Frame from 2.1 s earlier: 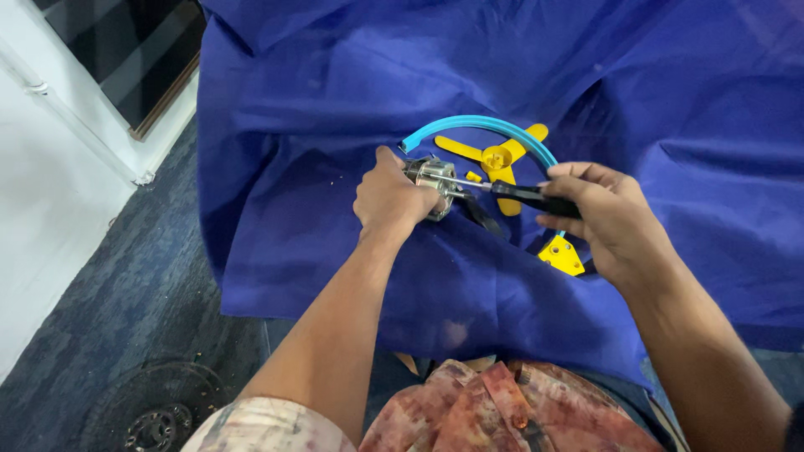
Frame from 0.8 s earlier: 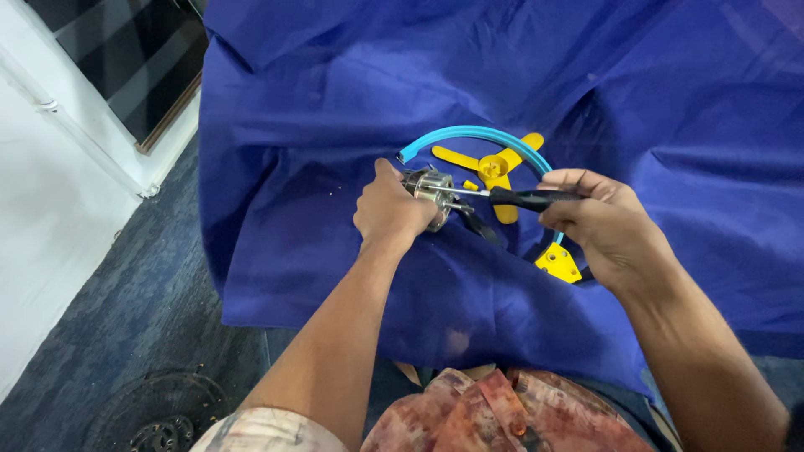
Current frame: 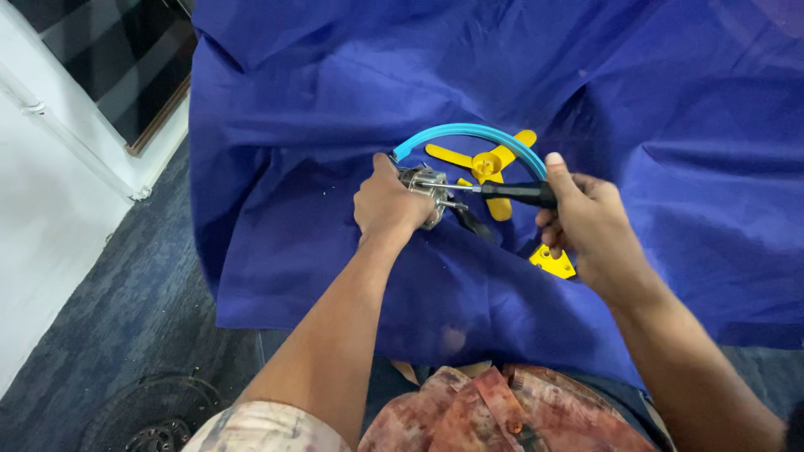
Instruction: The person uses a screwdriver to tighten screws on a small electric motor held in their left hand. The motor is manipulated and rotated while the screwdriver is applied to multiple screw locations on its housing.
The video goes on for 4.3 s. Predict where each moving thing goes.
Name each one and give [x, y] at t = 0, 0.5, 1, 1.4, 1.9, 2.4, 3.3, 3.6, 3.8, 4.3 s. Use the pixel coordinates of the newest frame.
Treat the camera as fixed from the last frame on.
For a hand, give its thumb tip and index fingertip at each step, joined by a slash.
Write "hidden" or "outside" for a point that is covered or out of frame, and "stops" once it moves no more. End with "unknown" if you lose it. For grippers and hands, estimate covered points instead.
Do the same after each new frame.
black-handled screwdriver: [494, 191] [492, 189] [491, 189] [483, 195] [487, 188] [487, 189] [477, 185] [485, 163] [477, 165] [465, 175]
left hand: [431, 212]/[391, 172] [430, 207]/[394, 176] [424, 208]/[394, 182] [424, 204]/[392, 182] [426, 206]/[390, 182] [425, 205]/[391, 181] [422, 200]/[387, 181] [415, 205]/[392, 183] [409, 199]/[388, 177] [411, 186]/[390, 179]
right hand: [550, 161]/[537, 189] [558, 171]/[545, 184] [532, 183]/[543, 166] [527, 194]/[543, 174] [558, 164]/[542, 182] [532, 176]/[532, 186] [536, 160]/[527, 180] [530, 158]/[534, 139] [517, 149]/[519, 145] [486, 158]/[498, 153]

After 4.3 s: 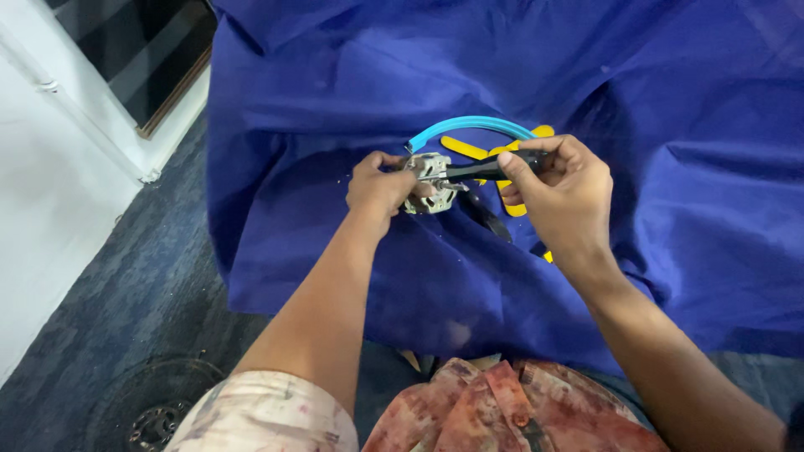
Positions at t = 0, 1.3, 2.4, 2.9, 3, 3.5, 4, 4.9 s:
black-handled screwdriver: [484, 169] [486, 160] [500, 168] [498, 162] [498, 157] [498, 160] [495, 173] [497, 167]
left hand: [425, 178]/[404, 171] [424, 185]/[395, 172] [438, 192]/[405, 170] stops
right hand: [506, 153]/[518, 148] [529, 176]/[538, 153] [552, 148]/[554, 166] [548, 135]/[548, 138] [543, 134]/[552, 117] [536, 142]/[552, 139] [563, 134]/[539, 155] [538, 143]/[546, 158]

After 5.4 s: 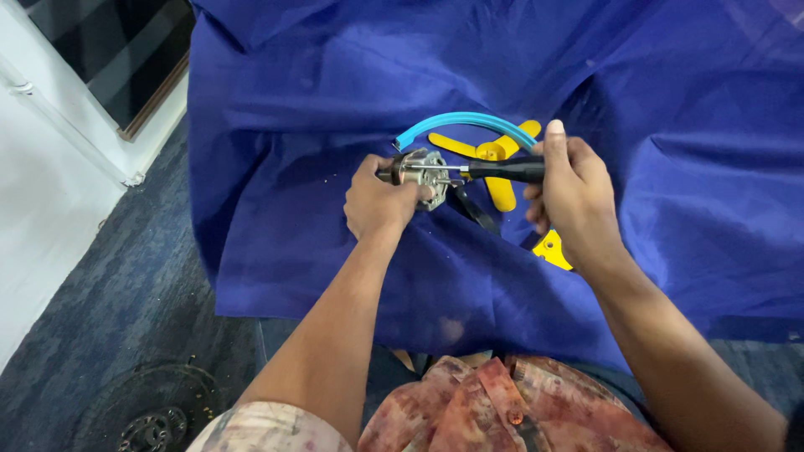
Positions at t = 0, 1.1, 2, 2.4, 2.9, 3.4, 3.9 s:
right hand: [548, 128]/[531, 149] [529, 153]/[548, 135] [546, 140]/[549, 122] [560, 141]/[533, 151] [548, 141]/[530, 162] [542, 141]/[530, 160] [524, 161]/[542, 136]

